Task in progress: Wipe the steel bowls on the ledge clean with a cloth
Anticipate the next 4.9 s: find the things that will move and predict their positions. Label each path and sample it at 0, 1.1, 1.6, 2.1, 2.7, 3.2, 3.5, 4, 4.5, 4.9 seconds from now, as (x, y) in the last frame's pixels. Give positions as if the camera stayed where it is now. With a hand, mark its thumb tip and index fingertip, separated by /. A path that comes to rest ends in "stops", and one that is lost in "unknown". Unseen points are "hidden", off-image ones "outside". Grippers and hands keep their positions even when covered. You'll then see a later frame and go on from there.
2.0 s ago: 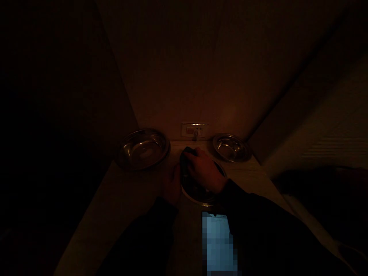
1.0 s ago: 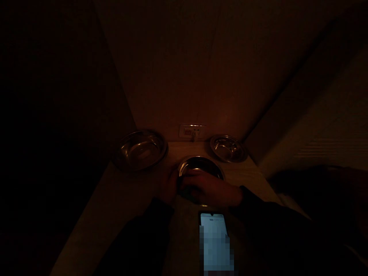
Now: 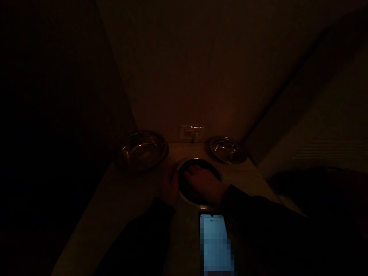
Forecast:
dark green cloth: (193, 179) (188, 172) (217, 187) (198, 176) (162, 203) (151, 258) outside (168, 271) (200, 267) (222, 240)
left hand: (176, 169)/(181, 164) (177, 169)/(182, 166) (176, 169)/(180, 163) (176, 169)/(179, 164) (153, 190)/(155, 184) unknown
right hand: (191, 180)/(185, 177) (186, 169)/(179, 162) (220, 184)/(217, 181) (205, 163)/(198, 163) (169, 248)/(173, 173) (182, 229)/(170, 204) outside/(163, 233) (190, 262)/(179, 218) (200, 220)/(188, 203) (231, 246)/(215, 185)

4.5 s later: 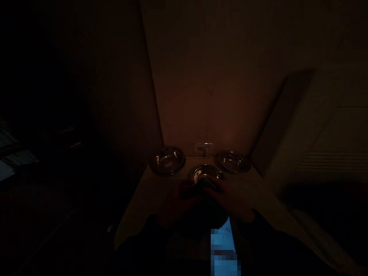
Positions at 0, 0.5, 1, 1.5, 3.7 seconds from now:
round steel bowl: (206, 178) (206, 178) (209, 179) (207, 180) (201, 147)
dark green cloth: (202, 209) (214, 196) (232, 189) (246, 184) (209, 142)
left hand: (201, 196)/(196, 184) (215, 186)/(218, 184) (210, 171)/(208, 170) (217, 193)/(219, 193) (198, 132)/(203, 135)
right hand: (202, 186)/(197, 181) (218, 199)/(212, 172) (237, 179)/(235, 176) (256, 171)/(254, 170) (207, 149)/(201, 142)

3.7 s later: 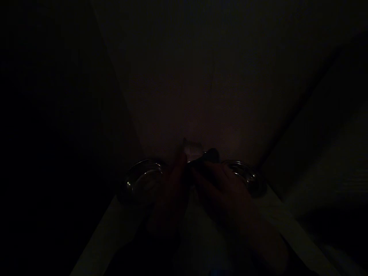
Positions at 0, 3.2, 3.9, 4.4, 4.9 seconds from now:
round steel bowl: (194, 163) hidden (203, 156) (207, 156) (201, 155)
dark green cloth: (206, 169) (199, 187) (203, 188) stops
right hand: (202, 184)/(192, 168) (196, 191)/(188, 177) (202, 182)/(197, 165) (207, 181)/(201, 163) (207, 180)/(201, 163)

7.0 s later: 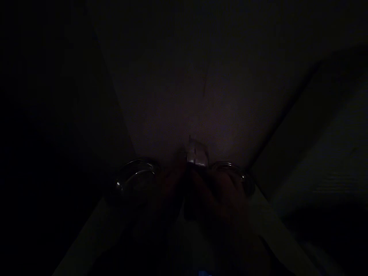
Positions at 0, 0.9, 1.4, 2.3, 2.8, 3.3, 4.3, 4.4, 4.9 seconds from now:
round steel bowl: (197, 157) (197, 159) (196, 158) (194, 159) (195, 159) (196, 160) (196, 162) (196, 161) (212, 161)
dark green cloth: (194, 193) (196, 193) (200, 192) (200, 194) (200, 192) (201, 191) (198, 196) (197, 195) (213, 207)
left hand: (188, 160)/(192, 163) (189, 161)/(194, 166) (185, 160)/(190, 163) (178, 157)/(185, 163) (183, 158)/(189, 163) unknown
right hand: (197, 184)/(192, 169) (201, 180)/(197, 164) (206, 179)/(202, 162) (208, 180)/(203, 165) (205, 178)/(201, 161) (205, 178)/(201, 161) (200, 182)/(195, 165) (200, 184)/(195, 167) (213, 187)/(205, 168)

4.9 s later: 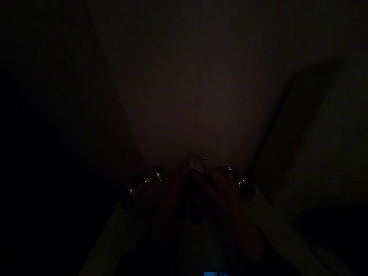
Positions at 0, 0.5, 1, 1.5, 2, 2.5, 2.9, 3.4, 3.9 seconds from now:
round steel bowl: (196, 169) (193, 167) (190, 166) (191, 166) (191, 167) (190, 168) (189, 168) (188, 168) (185, 168)
dark green cloth: (197, 199) (194, 191) stops

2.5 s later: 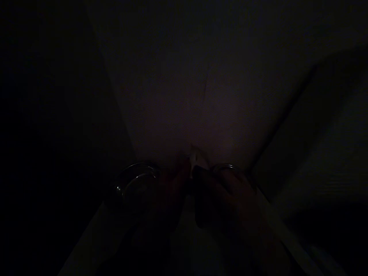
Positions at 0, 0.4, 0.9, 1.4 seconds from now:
left hand: (192, 159)/(195, 164) (190, 159)/(194, 165) (186, 158)/(191, 161) (184, 159)/(189, 163)

